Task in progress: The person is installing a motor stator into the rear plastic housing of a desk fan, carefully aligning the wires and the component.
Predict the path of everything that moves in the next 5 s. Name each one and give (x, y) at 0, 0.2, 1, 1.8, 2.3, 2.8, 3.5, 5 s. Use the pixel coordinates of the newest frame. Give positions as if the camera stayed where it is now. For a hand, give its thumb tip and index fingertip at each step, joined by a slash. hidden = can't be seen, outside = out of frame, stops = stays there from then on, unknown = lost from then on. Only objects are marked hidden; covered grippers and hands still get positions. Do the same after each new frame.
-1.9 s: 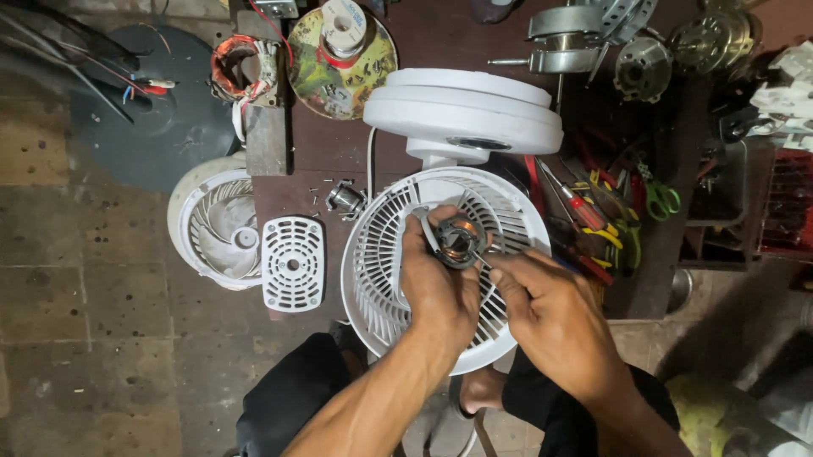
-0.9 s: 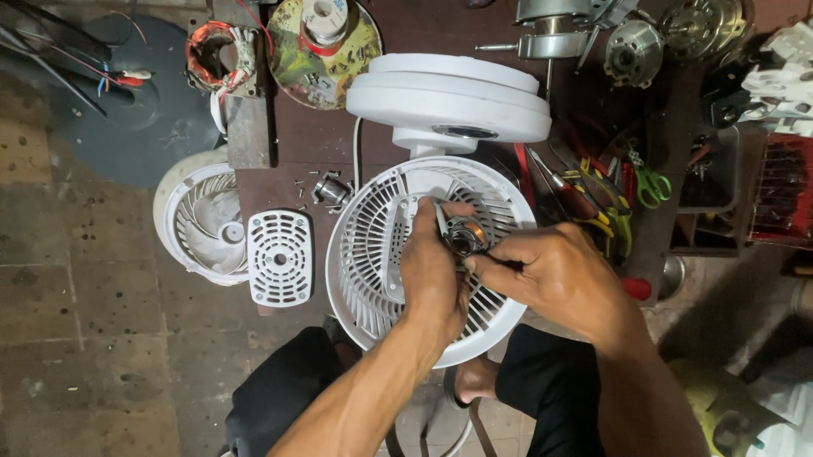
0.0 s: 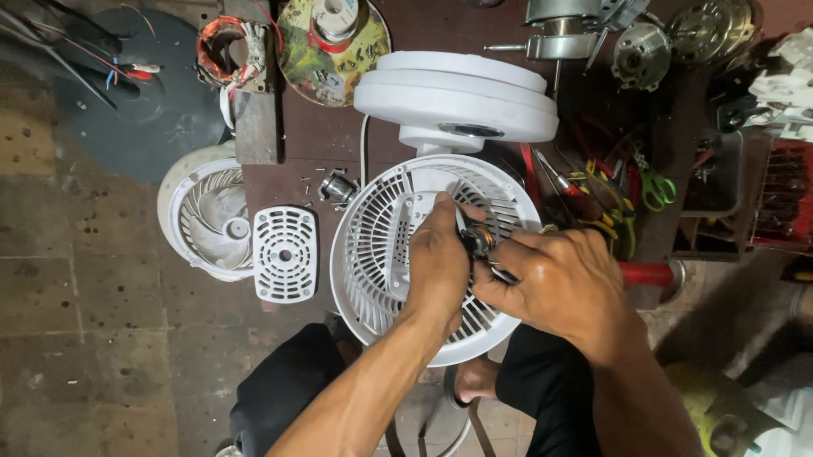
black motor stator with copper windings: (474, 237) (475, 241) (456, 226) stops
red-handled screwdriver: (643, 274) (648, 268) (475, 255) (528, 397) (497, 317) (474, 257) hidden (581, 336)
left hand: (437, 196)/(484, 216) (448, 193)/(485, 224) (404, 203)/(450, 197) (402, 204)/(446, 200) (402, 204)/(443, 202) (396, 213)/(434, 208) (394, 205)/(434, 208) (399, 206)/(443, 211)
right hand: (483, 266)/(513, 267) (473, 272)/(505, 266) (484, 279)/(471, 249) (479, 268)/(474, 230) (477, 275)/(469, 243) (478, 275)/(472, 250) (473, 263)/(468, 239) (496, 258)/(473, 233)

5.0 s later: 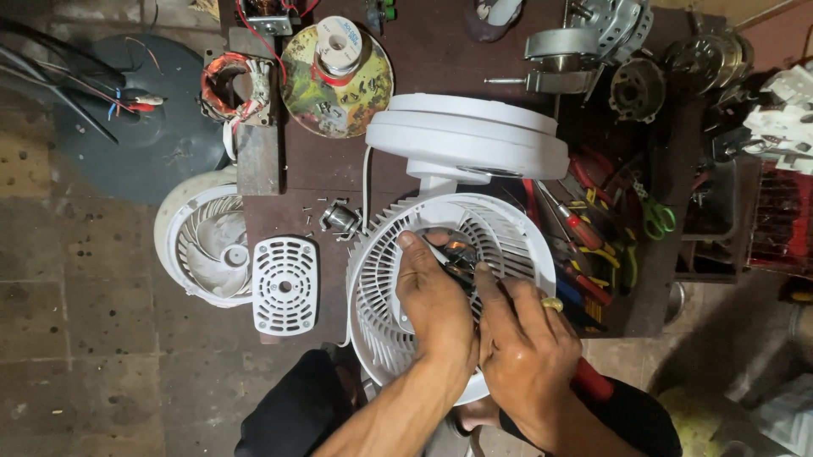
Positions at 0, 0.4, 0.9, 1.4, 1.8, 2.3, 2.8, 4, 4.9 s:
red-handled screwdriver: (589, 378) (541, 408) (504, 339) (468, 273) (475, 275) (577, 376) (477, 275) hidden hidden
right hand: (500, 295)/(477, 268) (488, 295)/(474, 269) (491, 295)/(482, 289) (481, 292)/(477, 272) (485, 296)/(475, 272) (498, 299)/(478, 267) (493, 294)/(477, 267) (498, 296)/(486, 256) (510, 279)/(496, 244)

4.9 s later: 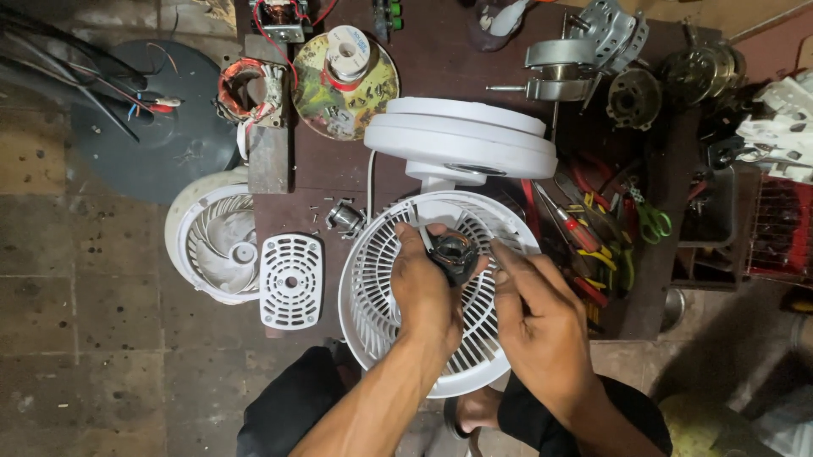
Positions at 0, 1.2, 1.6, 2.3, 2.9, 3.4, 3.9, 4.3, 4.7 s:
black motor stator with copper windings: (455, 255) (463, 254) (457, 259) (458, 279) (426, 292) (415, 303) (425, 282) (433, 285) (436, 285)
red-handled screwdriver: hidden (558, 274) (588, 310) hidden hidden hidden hidden hidden hidden
left hand: (398, 226)/(442, 230) (432, 216)/(478, 230) (429, 222)/(459, 244) (445, 253)/(468, 248) (437, 291)/(421, 254) (441, 316)/(414, 276) (445, 305)/(409, 255) (461, 315)/(415, 257) (461, 315)/(421, 253)
right hand: (507, 275)/(494, 242) (520, 255)/(522, 233) (584, 244)/(567, 221) (517, 254)/(504, 239) (453, 273)/(458, 269) (445, 274)/(448, 260) (471, 276)/(458, 261) (474, 289)/(471, 290) (475, 283)/(471, 291)

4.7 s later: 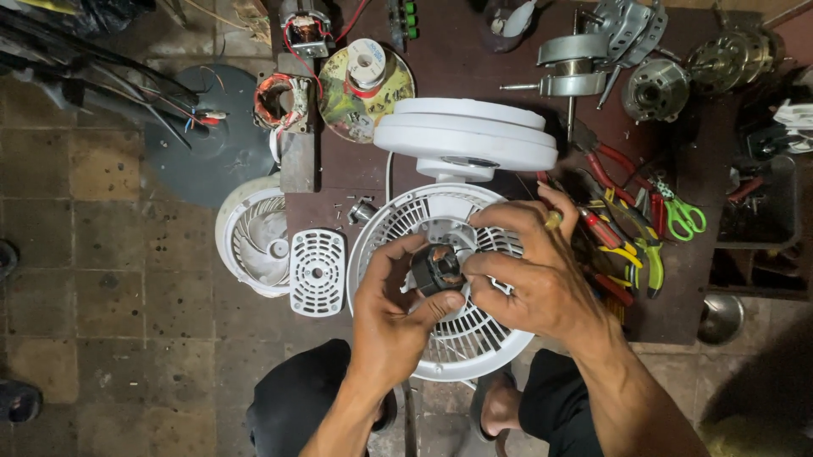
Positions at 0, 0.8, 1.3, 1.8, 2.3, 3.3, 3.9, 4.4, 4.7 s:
left hand: (459, 296)/(425, 240) (430, 271)/(433, 240) (429, 271)/(429, 235) (434, 269)/(430, 233) (447, 270)/(448, 232) (459, 276)/(447, 238) (461, 273)/(433, 240) (462, 271)/(435, 235) (459, 272)/(436, 232)
right hand: (474, 267)/(470, 275) (475, 302)/(487, 261) (512, 264)/(493, 258) (497, 272)/(485, 278) (476, 265)/(471, 270) (476, 274)/(470, 260) (486, 267)/(480, 265) (480, 265)/(481, 270) (472, 262)/(471, 263)

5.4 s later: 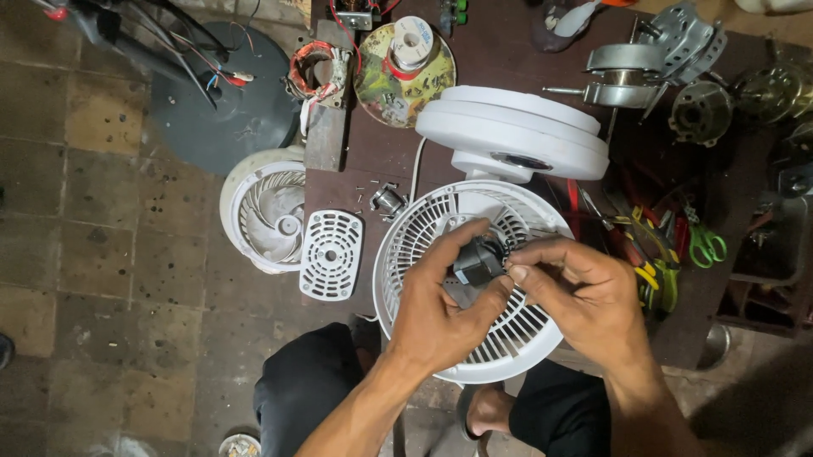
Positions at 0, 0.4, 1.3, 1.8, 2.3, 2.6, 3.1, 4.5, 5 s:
left hand: (505, 280)/(490, 219) (508, 277)/(492, 211) (485, 279)/(484, 223) (493, 279)/(488, 226) (490, 276)/(486, 226) stops
right hand: (519, 272)/(514, 263) (524, 271)/(523, 276) (516, 282)/(519, 250) (512, 280)/(524, 254) (510, 268)/(529, 270) (512, 268)/(531, 284) (517, 261)/(517, 264) (513, 261)/(518, 258) (514, 257)/(512, 256)

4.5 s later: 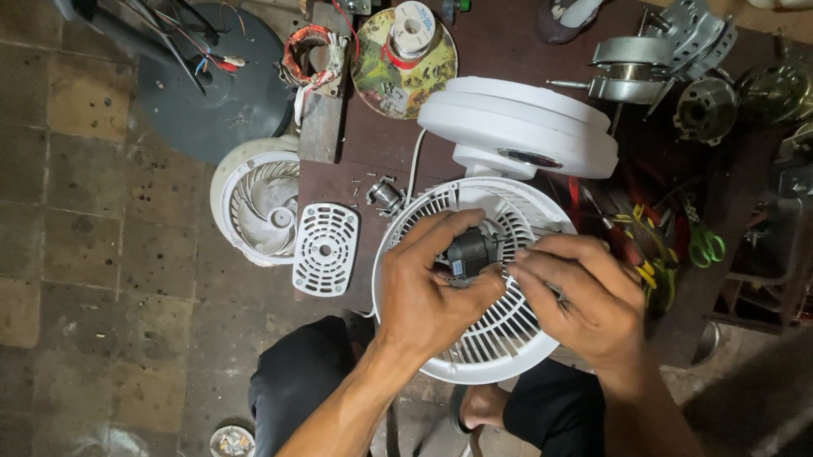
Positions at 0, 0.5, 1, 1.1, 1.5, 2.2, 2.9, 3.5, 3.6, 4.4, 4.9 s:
right hand: (516, 262)/(521, 258) (518, 257)/(515, 256) (517, 273)/(519, 267) (518, 268)/(518, 269) (516, 266)/(518, 272) (519, 260)/(510, 259) (509, 269)/(511, 265) (520, 267)/(521, 251) (513, 261)/(516, 255) (530, 265)/(543, 255) (520, 255)/(519, 266)

